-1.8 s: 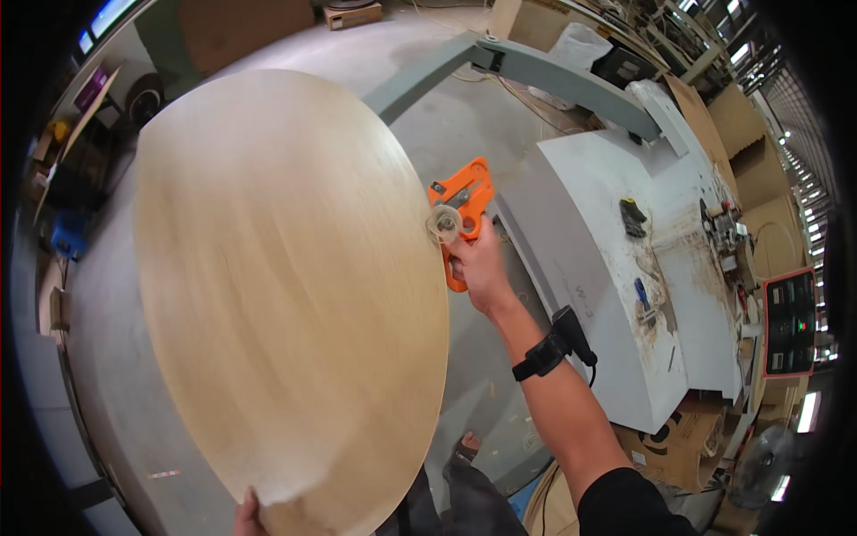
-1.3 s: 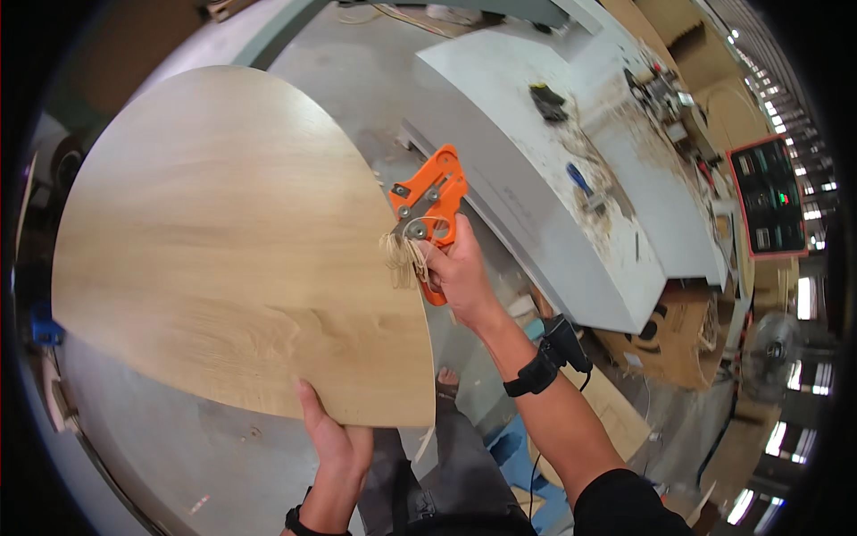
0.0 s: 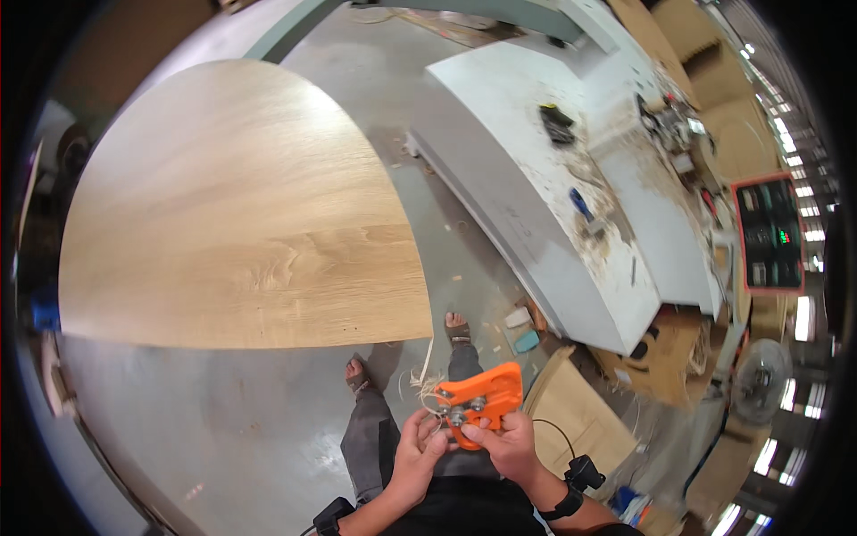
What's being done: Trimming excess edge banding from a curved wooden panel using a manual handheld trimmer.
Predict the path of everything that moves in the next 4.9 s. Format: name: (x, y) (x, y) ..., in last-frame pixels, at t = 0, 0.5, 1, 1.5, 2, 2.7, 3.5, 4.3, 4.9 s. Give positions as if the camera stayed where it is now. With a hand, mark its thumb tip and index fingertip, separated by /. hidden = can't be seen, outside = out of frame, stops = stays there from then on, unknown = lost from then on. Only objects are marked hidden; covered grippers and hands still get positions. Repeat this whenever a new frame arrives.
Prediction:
semicircular wooden panel: (241, 208) (241, 208) (241, 208) (241, 208) (241, 208) (241, 208) (274, 237) (290, 209) (289, 212)
orange handheld edge trimmer: (475, 402) (524, 393) (527, 359) (523, 349) (508, 329) (515, 388) (494, 322) (458, 332) (472, 320)
left hand: (439, 432)/(432, 409) (506, 434)/(497, 430) (453, 364)/(425, 338) (502, 372)/(465, 347) (486, 391)/(481, 383) (491, 415)/(493, 403) (450, 326)/(449, 324) (395, 311)/(406, 300) (400, 310)/(410, 306)
right hand: (467, 428)/(473, 421) (560, 364)/(516, 370) (528, 377)/(510, 348) (538, 356)/(517, 339) (518, 323)/(499, 326) (581, 361)/(504, 383) (514, 317)/(499, 309) (452, 337)/(464, 314) (480, 334)/(470, 308)

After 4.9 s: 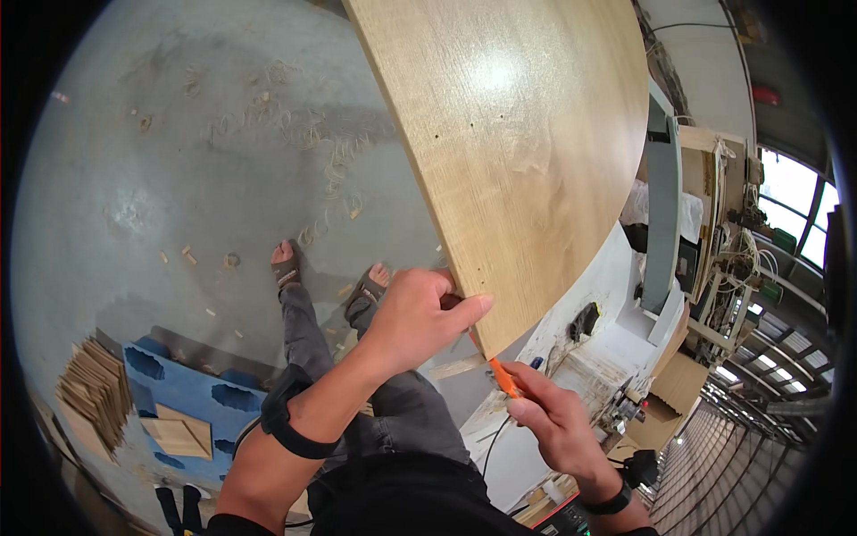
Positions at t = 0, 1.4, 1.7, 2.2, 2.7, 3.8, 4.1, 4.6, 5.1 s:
semicircular wooden panel: (509, 114) (504, 97) (499, 97) (477, 67) (517, 58) (522, 74) (529, 72) (535, 70) (505, 69)
orange handheld edge trimmer: (508, 379) (541, 382) (552, 385) (568, 372) (553, 315) (558, 315) (474, 354) (540, 381) (565, 415)
left hand: (485, 303)/(476, 304) (487, 340)/(472, 308) (485, 347)/(473, 310) (458, 259)/(446, 238) (520, 249)/(508, 226) (536, 235)/(525, 222) (538, 243)/(529, 228) (525, 309)/(529, 296) (515, 314)/(506, 305)
right hand: (512, 398)/(507, 367) (560, 389)/(534, 358) (584, 395)/(540, 362) (584, 425)/(555, 366) (563, 318)/(556, 296) (543, 318)/(544, 315) (456, 370)/(466, 352) (539, 400)/(536, 377) (599, 424)/(565, 414)

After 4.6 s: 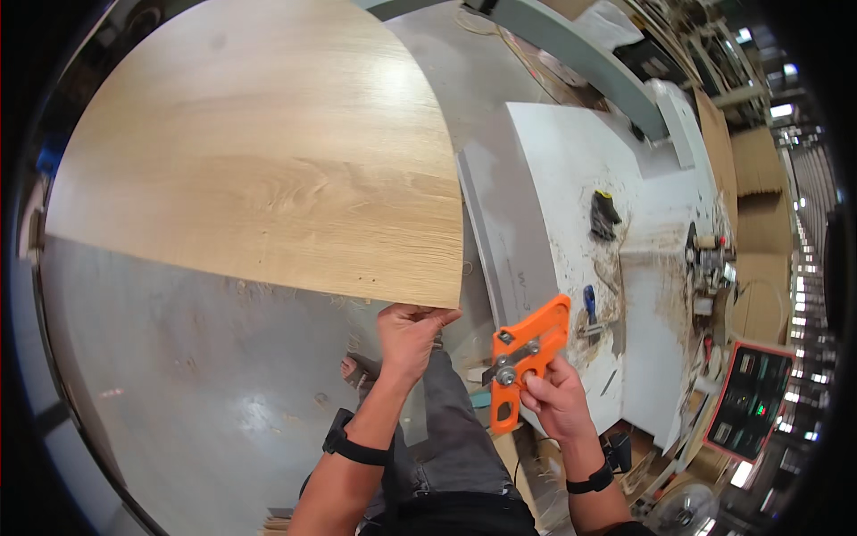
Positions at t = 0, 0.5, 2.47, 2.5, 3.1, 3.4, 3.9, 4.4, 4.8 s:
semicircular wooden panel: (274, 154) (255, 186) (240, 222) (240, 223) (217, 198) (195, 170) (193, 170) (154, 109) (210, 72)
orange handheld edge trimmer: (526, 356) (549, 389) (425, 450) (427, 450) (468, 424) (445, 394) (388, 268) (397, 21) outside
left hand: (454, 309)/(448, 296) (433, 329)/(429, 324) (383, 407)/(390, 386) (384, 408)/(390, 386) (374, 398)/(367, 378) (342, 413)/(330, 405) (144, 429)/(138, 431) (236, 163)/(220, 128) (222, 212)/(228, 169)
right hand: (532, 378)/(526, 352) (599, 377)/(552, 386) (420, 469)/(436, 426) (420, 468)/(437, 426) (469, 443)/(467, 402) (498, 459)/(442, 347) (379, 273)/(384, 246) (385, 9)/(388, 9) outside

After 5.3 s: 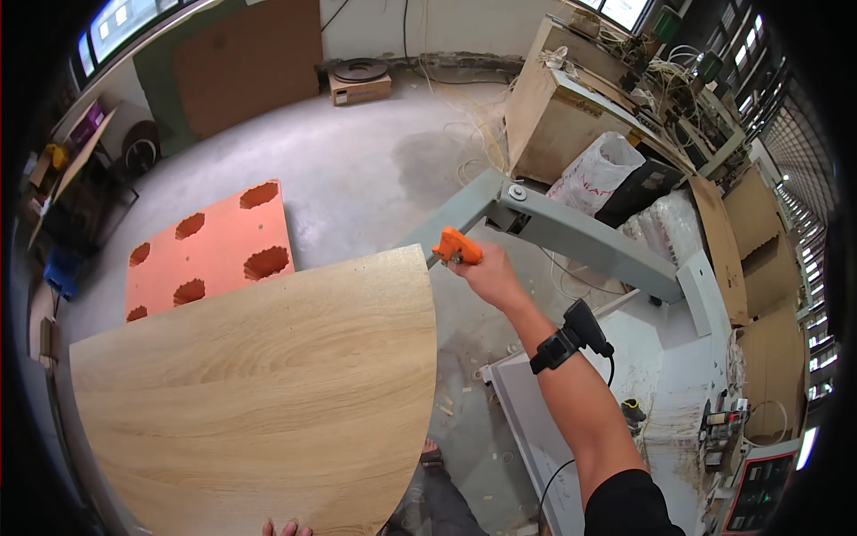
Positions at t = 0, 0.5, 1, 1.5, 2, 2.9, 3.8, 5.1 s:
semicircular wooden panel: (268, 402) (274, 401) (273, 400) (273, 398) (279, 399) (243, 405) outside (264, 498)
orange handheld edge trimmer: (455, 248) (445, 241) (443, 241) (445, 243) (445, 247) (368, 415) outside outside
right hand: (452, 262)/(447, 248) (443, 253)/(436, 240) (441, 251)/(433, 238) (448, 257)/(437, 237) (451, 249)/(436, 234) (378, 414)/(352, 404) outside outside

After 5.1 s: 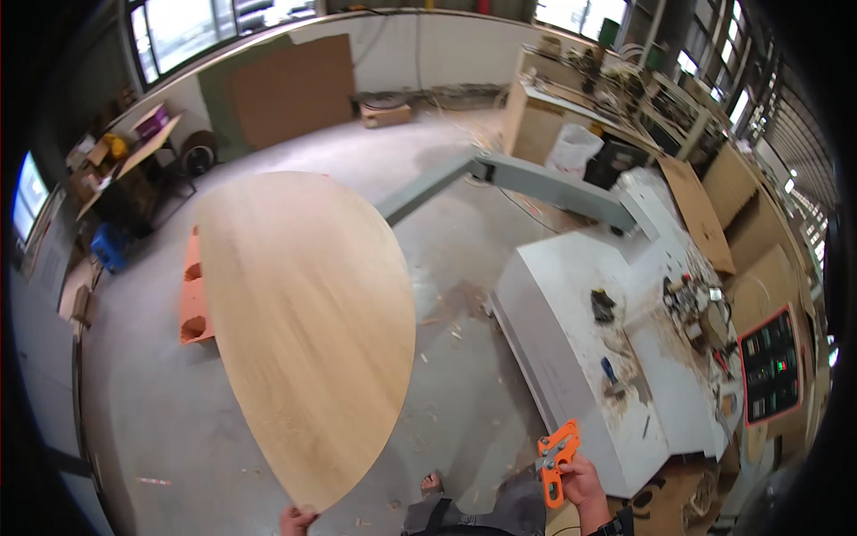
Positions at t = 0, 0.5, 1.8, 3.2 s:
semicircular wooden panel: (308, 315) (285, 293) (250, 234) (349, 241)
orange handheld edge trimmer: (556, 458) (457, 285) hidden (585, 417)
left hand: (311, 513)/(306, 498) (211, 427)/(222, 423) (135, 281)/(146, 271) (314, 288)/(308, 268)
right hand: (564, 469)/(554, 445) (455, 294)/(447, 278) (493, 145)/(478, 129) (579, 418)/(578, 409)

